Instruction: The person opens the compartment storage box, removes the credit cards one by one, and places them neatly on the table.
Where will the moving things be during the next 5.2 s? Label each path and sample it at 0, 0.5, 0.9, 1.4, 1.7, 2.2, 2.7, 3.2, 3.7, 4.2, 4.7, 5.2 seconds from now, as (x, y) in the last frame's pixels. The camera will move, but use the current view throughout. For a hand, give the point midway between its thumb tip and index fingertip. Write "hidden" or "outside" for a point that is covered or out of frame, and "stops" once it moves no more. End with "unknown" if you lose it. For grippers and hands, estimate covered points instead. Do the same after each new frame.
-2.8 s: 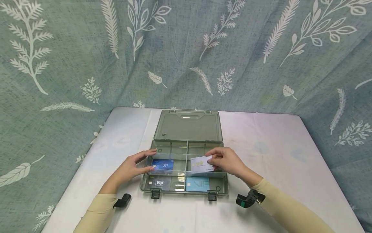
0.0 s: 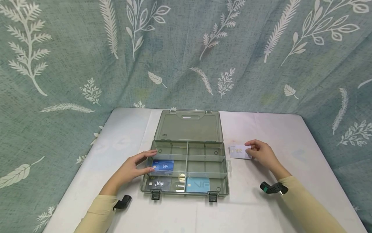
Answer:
right hand: (239, 147) (238, 148) (238, 149) (238, 148) (238, 148) (240, 148) (238, 148) (233, 151) (227, 154) (218, 160) (206, 171) (201, 181)

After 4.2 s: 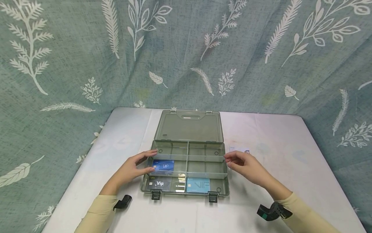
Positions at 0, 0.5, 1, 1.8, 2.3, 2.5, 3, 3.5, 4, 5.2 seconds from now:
teal VIP card: (198, 185) (198, 185) (198, 185) (198, 185) (198, 186) (198, 185) (198, 184) (194, 182) stops
right hand: (219, 161) (207, 171) (202, 181) (200, 182) (200, 182) (201, 182) (202, 180) (196, 174) (192, 170) (185, 178)

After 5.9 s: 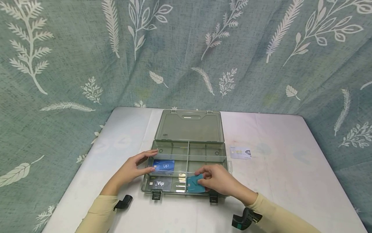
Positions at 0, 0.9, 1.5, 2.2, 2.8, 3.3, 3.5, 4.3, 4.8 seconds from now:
teal VIP card: (196, 183) (201, 183) (207, 179) (215, 174) (225, 169) (237, 165) (241, 163) (256, 158) (263, 153)
right hand: (189, 178) (197, 177) (203, 172) (212, 168) (221, 162) (233, 158) (238, 156) (253, 150) (260, 146)

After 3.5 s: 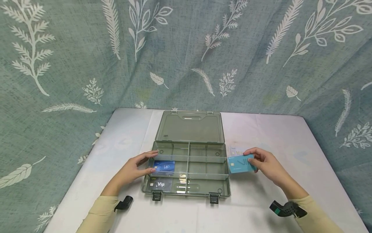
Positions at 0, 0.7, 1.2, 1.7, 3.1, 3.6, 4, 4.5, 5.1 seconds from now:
teal VIP card: (242, 164) (257, 158) (264, 154) stops
right hand: (238, 157) (253, 151) (260, 147) (259, 148) (258, 151) (259, 151) (259, 151) (258, 150) (245, 152)

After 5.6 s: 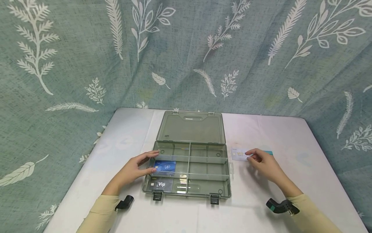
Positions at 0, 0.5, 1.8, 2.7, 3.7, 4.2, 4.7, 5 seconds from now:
right hand: (239, 155) (230, 156) (204, 160) (188, 160) (166, 160) stops

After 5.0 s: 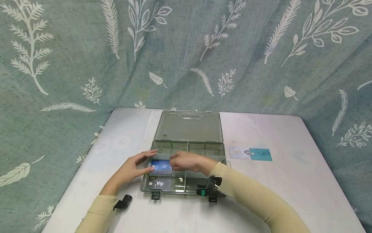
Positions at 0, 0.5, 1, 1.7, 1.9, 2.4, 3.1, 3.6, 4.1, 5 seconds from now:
dark blue VIP card: (162, 166) (161, 164) (158, 162) (156, 162) (156, 162) (157, 162) (159, 163) (161, 163) (165, 162) (175, 162)
right hand: (163, 162) (162, 158) (158, 157) (152, 155) (151, 157) (151, 159) (154, 160) (157, 160) (162, 159) (172, 158)

